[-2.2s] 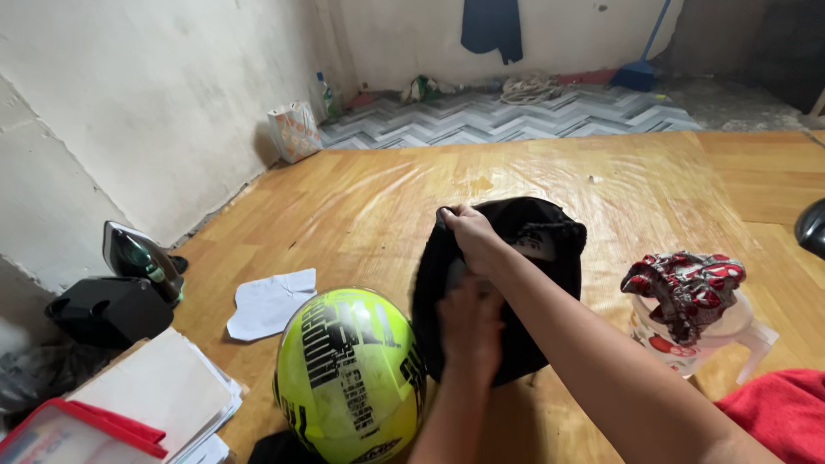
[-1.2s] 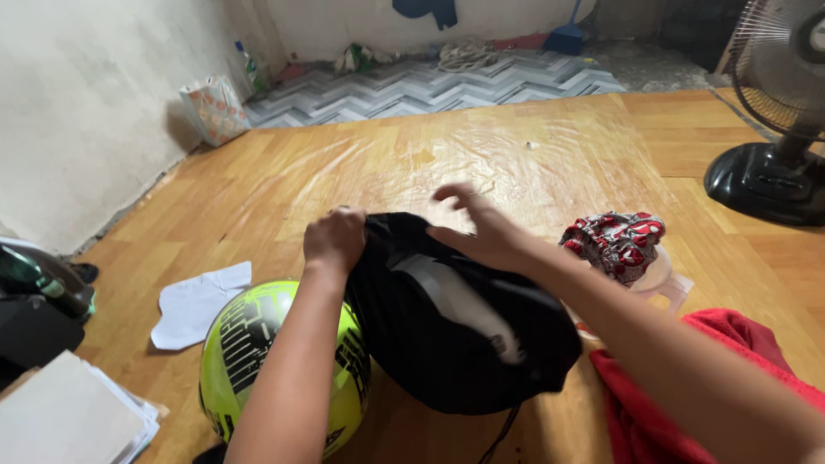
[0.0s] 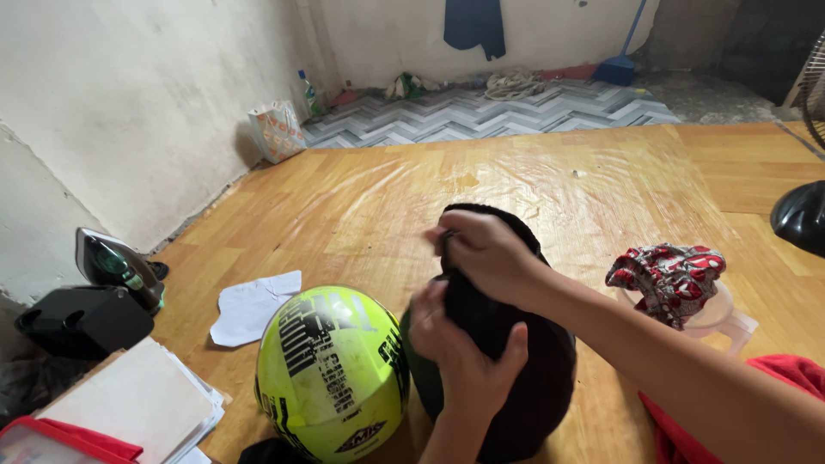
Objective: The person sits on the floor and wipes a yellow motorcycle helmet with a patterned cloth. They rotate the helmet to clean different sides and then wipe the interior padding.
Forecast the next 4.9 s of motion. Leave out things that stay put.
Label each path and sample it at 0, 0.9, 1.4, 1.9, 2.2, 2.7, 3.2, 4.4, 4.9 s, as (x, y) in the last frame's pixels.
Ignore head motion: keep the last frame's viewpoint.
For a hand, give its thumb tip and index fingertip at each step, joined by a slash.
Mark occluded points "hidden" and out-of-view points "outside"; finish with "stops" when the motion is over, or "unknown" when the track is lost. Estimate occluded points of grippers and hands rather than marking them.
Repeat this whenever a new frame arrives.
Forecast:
black drawstring helmet bag: (496, 338) (496, 345) (493, 357) (506, 348) (503, 353) (497, 368) (499, 356) (504, 374) (503, 373)
left hand: (513, 316)/(441, 288) (438, 224)/(433, 227) (388, 161)/(402, 178) (326, 156)/(344, 173) (486, 275)/(462, 255) (430, 238)/(442, 258) (416, 234)/(432, 258) (421, 197)/(409, 199) (462, 212)/(454, 223)
right hand: (440, 240)/(432, 247) (508, 275)/(502, 259) (434, 237)/(428, 236) (496, 259)/(499, 264) (478, 279)/(469, 264) (474, 268)/(471, 264) (478, 289)/(505, 225) (453, 249)/(461, 225) (453, 233)/(462, 208)

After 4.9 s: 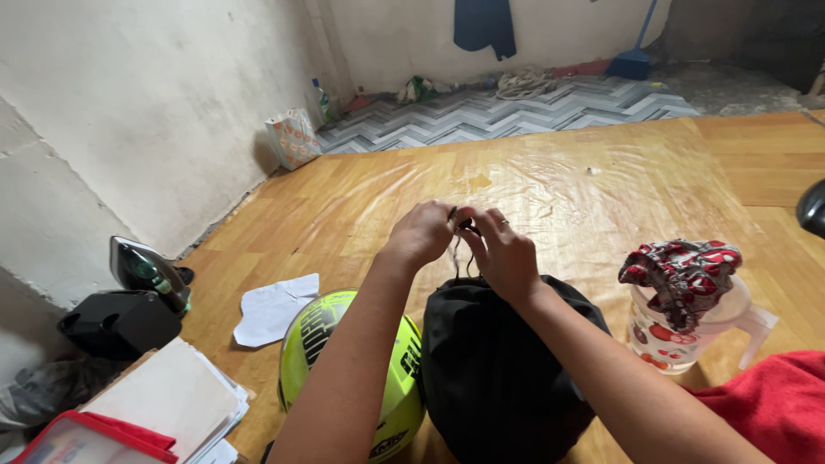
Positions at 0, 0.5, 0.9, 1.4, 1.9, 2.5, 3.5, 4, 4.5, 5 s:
black drawstring helmet bag: (512, 369) (509, 371) (508, 371) (508, 373) (505, 370) (523, 364) (495, 365) (492, 365) (490, 356) (489, 333)
left hand: (469, 213)/(461, 224) (454, 210)/(453, 218) (467, 218)/(458, 227) (351, 185)/(360, 178) (347, 247)/(339, 235) (421, 266)/(433, 274) (358, 207)/(357, 226) (353, 191)/(352, 198) (346, 205)/(345, 214) (419, 263)/(387, 263)
right hand: (460, 234)/(468, 210) (465, 235)/(463, 223) (457, 238)/(466, 213) (469, 231)/(473, 222) (449, 248)/(453, 241) (475, 263)/(475, 254) (433, 296)/(443, 288) (441, 269)/(438, 282) (461, 333)/(453, 278) (460, 341)/(464, 285)

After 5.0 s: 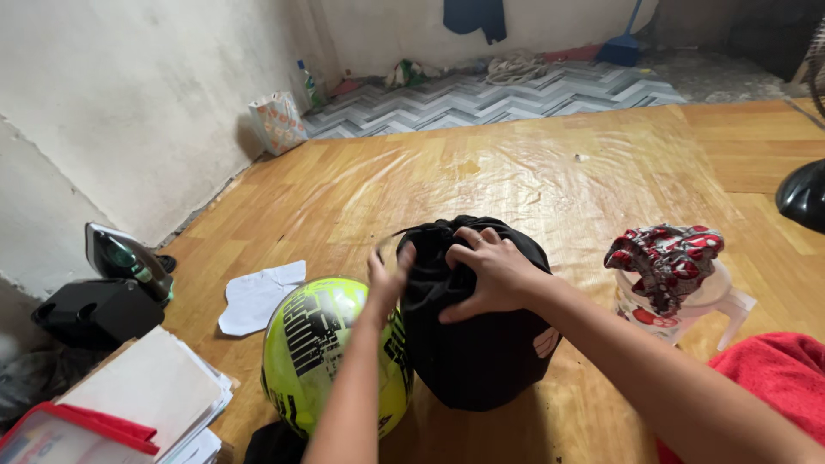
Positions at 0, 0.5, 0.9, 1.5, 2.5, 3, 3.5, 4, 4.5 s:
black drawstring helmet bag: (480, 316) (494, 319) (494, 317) (480, 247) (492, 239) (487, 267) stops
yellow motorcycle helmet: (336, 362) (336, 362) (336, 362) (336, 362) (336, 362) (336, 362) (339, 363) (420, 405) (437, 395)
left hand: (410, 246)/(377, 247) (437, 357)/(418, 371) (428, 360)/(447, 353) (411, 298)/(431, 285) (515, 234)/(484, 207) (421, 276)/(407, 238) (267, 336)/(267, 335) (340, 390)/(335, 454) (371, 384)/(341, 416)
right hand: (451, 324)/(455, 268) (520, 261)/(522, 252) (535, 258)/(531, 263) (565, 213)/(550, 228) (562, 274)/(537, 270) (538, 279)/(578, 277) (403, 327)/(415, 320) (446, 328)/(446, 337) (623, 284)/(645, 242)

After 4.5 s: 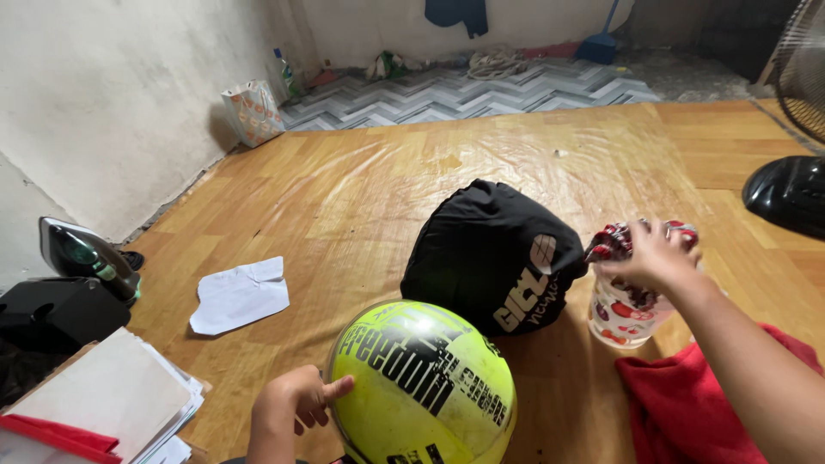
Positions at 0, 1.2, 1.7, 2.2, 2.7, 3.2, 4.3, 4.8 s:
red and grey patterned cloth: (639, 253) (510, 287) (497, 295) (512, 260) (488, 274) (383, 311) (412, 315) (416, 328)
lidded plastic pitcher with fruit print: (632, 303) (632, 303) (632, 303) (632, 303) (632, 303) (632, 303) (565, 229) (460, 227)
left hand: (353, 380)/(323, 414) (435, 278)/(435, 256) (444, 241)/(448, 232) (442, 253)/(479, 229) (462, 167)/(465, 182) (310, 266)/(303, 251) (382, 306)/(397, 295) (382, 331)/(399, 307)
right hand: (604, 275)/(624, 234) (535, 227)/(513, 232) (498, 248)/(497, 229) (523, 188)/(530, 166) (480, 183)/(469, 165) (666, 271)/(674, 267) (599, 203)/(601, 198) (463, 189)/(478, 175)

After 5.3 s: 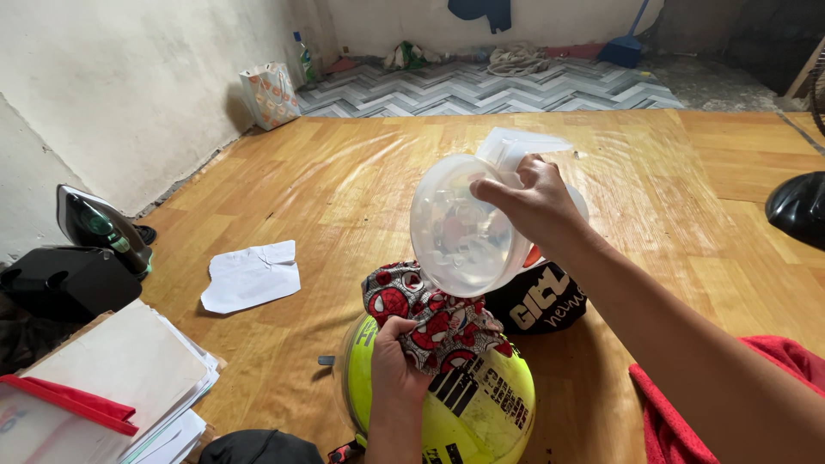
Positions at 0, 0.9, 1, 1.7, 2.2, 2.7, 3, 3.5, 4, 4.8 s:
red and grey patterned cloth: (433, 317) (433, 317) (432, 316) (427, 314) (405, 338) (399, 330) (407, 325) (412, 308) (415, 306) (422, 252)
lidded plastic pitcher with fruit print: (483, 224) (488, 219) (500, 221) (669, 292) (631, 317) stops
left hand: (413, 320)/(425, 301) (413, 319)/(417, 310) (412, 318)/(414, 313) (404, 321)/(419, 305) (372, 341)/(394, 321) (369, 331)/(356, 296) (376, 308)/(364, 287) (393, 287)/(388, 274) (386, 286)/(407, 273) (392, 294)/(391, 249)
right hand: (476, 187)/(489, 176) (489, 181)/(505, 171) (510, 180)/(526, 174) (732, 278)/(719, 258) (682, 306)/(664, 297) (437, 321)/(457, 303) (422, 308)/(429, 297) (420, 294)/(423, 287) (429, 289)/(425, 284) (449, 290)/(449, 247)

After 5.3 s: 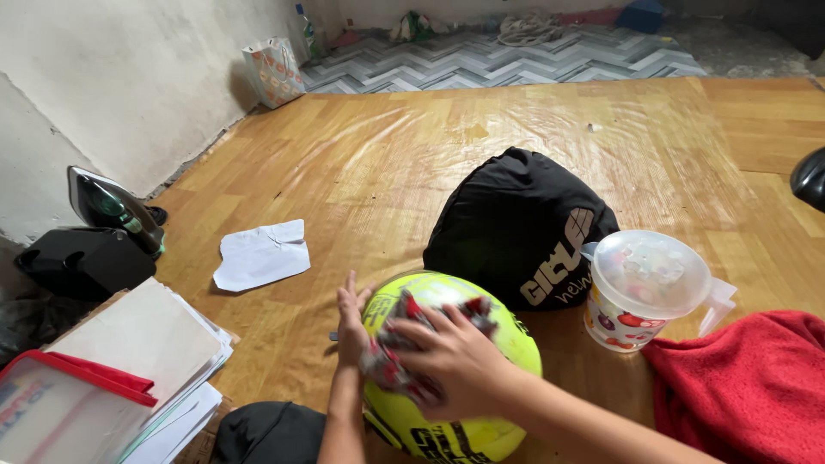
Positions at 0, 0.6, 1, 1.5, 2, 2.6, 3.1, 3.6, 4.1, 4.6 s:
yellow motorcycle helmet: (447, 366) (447, 370) (462, 365) (462, 357) (451, 354) (450, 362) (461, 356) (457, 355) (454, 358) (442, 352)
red and grey patterned cloth: (423, 345) (428, 352) (453, 279) (468, 274) (485, 395) (471, 280) (486, 261) (444, 289) (543, 336) (459, 247)
left hand: (344, 292)/(356, 272) (360, 298)/(360, 279) (373, 299)/(381, 286) (377, 298)/(381, 290) (386, 282)/(384, 276) (386, 278)/(387, 275) (421, 280)/(404, 266) (418, 280)/(406, 264) (418, 269)/(407, 256) (418, 276)/(410, 257)
right hand: (433, 398)/(406, 349) (425, 397)/(422, 347) (427, 310)/(434, 279) (446, 308)/(463, 274) (489, 420)/(476, 387) (471, 305)/(474, 285) (484, 291)/(488, 290) (447, 306)/(448, 276) (534, 342)/(524, 340) (460, 265)/(460, 268)

